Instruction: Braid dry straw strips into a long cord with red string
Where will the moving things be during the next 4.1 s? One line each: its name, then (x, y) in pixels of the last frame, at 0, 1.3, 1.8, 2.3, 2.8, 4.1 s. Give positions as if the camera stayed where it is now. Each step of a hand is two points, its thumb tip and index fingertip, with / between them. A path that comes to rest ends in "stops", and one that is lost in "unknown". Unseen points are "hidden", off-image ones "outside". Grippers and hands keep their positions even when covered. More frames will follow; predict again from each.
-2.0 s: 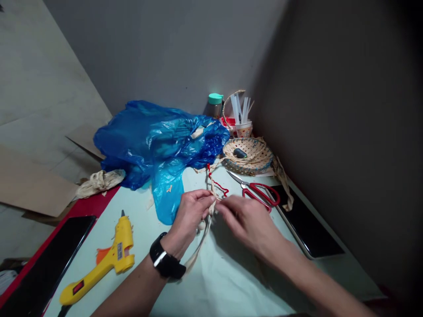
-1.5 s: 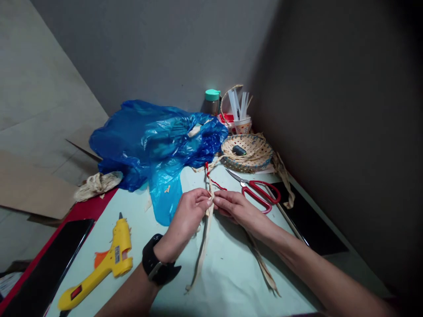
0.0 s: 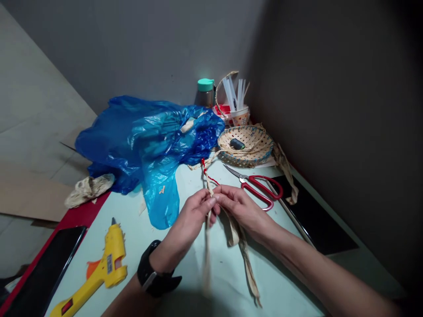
braided straw cord with red string: (211, 194) (208, 192) (208, 197) (210, 197) (209, 197) (211, 204)
left hand: (217, 196)/(219, 203) (213, 198)/(216, 209) (217, 201)/(220, 197) (208, 204)/(211, 208) (211, 220)/(216, 221) (217, 207)/(213, 212)
right hand: (214, 194)/(214, 205) (217, 215)/(211, 215) (214, 201)/(209, 196) (214, 202)/(213, 216) (214, 204)/(218, 220) (225, 212)/(227, 220)

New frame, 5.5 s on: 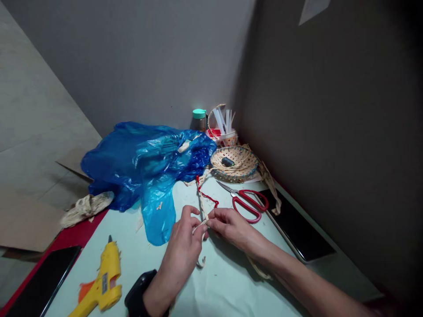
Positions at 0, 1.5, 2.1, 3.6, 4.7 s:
red-handled scissors: (243, 199) (243, 199) (243, 199) (237, 197) (227, 232)
left hand: (205, 223)/(204, 218) (213, 222)/(214, 226) (206, 216)/(204, 224) (207, 220)/(206, 230) (204, 225)/(208, 222)
right hand: (207, 221)/(209, 230) (211, 220)/(208, 230) (216, 226)/(215, 230) (240, 202)/(241, 200) (231, 235)/(222, 219)

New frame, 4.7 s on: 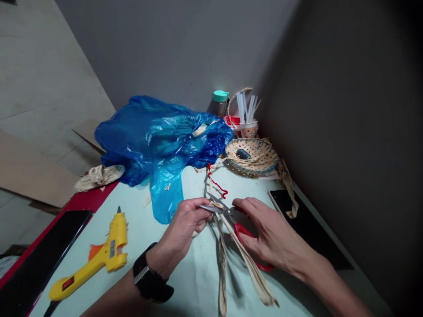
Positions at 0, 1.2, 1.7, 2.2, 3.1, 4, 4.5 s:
braided straw cord with red string: (211, 203) (212, 204) (216, 206) (216, 204) (220, 208) (220, 207) (215, 207)
red-handled scissors: (237, 225) (258, 192) stops
left hand: (214, 214)/(218, 212) (218, 208)/(215, 218) (223, 214)/(221, 223) (221, 211)/(223, 220) (218, 218)/(218, 231) (225, 215)/(226, 221) (223, 214)/(217, 219)
right hand: (240, 229)/(232, 212) (228, 219)/(230, 226) (225, 228)/(220, 229) (228, 209)/(227, 214) (224, 213)/(224, 222) (223, 215)/(222, 225) (228, 221)/(227, 230)

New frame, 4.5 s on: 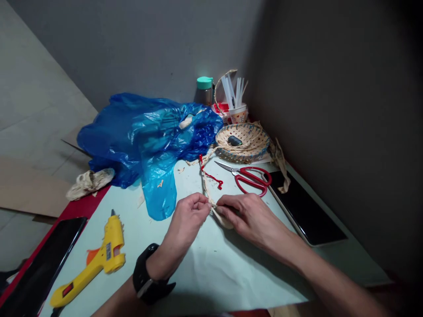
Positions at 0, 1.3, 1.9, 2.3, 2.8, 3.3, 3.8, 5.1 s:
wide dry straw strip: (281, 164) (281, 164) (281, 164) (281, 164) (281, 164) (281, 164) (281, 164) (280, 141)
left hand: (215, 203)/(210, 209) (215, 209)/(216, 208) (213, 204)/(212, 195) (213, 203)/(218, 195) (211, 201)/(216, 197) (214, 201)/(211, 199) (215, 205)/(216, 210) (217, 201)/(212, 210)
right hand: (221, 210)/(221, 218) (216, 198)/(214, 204) (218, 184)/(210, 182) (206, 184)/(205, 184) (216, 179)/(217, 181) (214, 199)/(220, 207) (227, 209)/(233, 220) (290, 147)/(284, 151)

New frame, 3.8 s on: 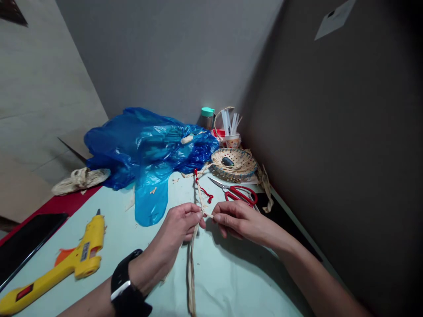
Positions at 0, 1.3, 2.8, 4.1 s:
wide dry straw strip: (266, 186) (264, 166) (209, 215) (207, 218)
right hand: (215, 218)/(219, 230) (273, 172)/(269, 175) (214, 215)/(212, 204) (211, 218)/(213, 223)

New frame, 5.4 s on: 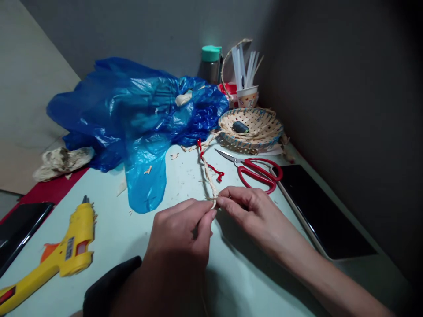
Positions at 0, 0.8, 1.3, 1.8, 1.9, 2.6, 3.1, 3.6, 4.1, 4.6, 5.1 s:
braided straw cord with red string: (213, 188) (208, 195) (209, 190) (206, 191) (205, 191) (202, 192) (199, 191) (198, 193) (203, 198) (205, 196) (208, 195)
wide dry straw strip: hidden (275, 279) (275, 271) (293, 280) (299, 283) (331, 300) (253, 301) (189, 302) (189, 304) (184, 306) (179, 309)
left hand: (217, 213)/(224, 218) (217, 240)/(220, 228) (222, 204)/(218, 218) (213, 202)/(207, 220) (212, 204)/(207, 223) (210, 208)/(212, 223) (211, 214)/(210, 218) (212, 223)/(213, 218) (200, 214)/(206, 211) (203, 252)/(220, 221) (219, 215)/(221, 212)
right hand: (220, 200)/(220, 216) (218, 202)/(219, 223) (222, 200)/(221, 219) (220, 205)/(225, 216) (221, 208)/(224, 215) (223, 212)/(224, 211) (211, 239)/(205, 230) (205, 201)/(207, 218) (210, 210)/(219, 233) (211, 214)/(207, 233) (211, 214)/(211, 236)

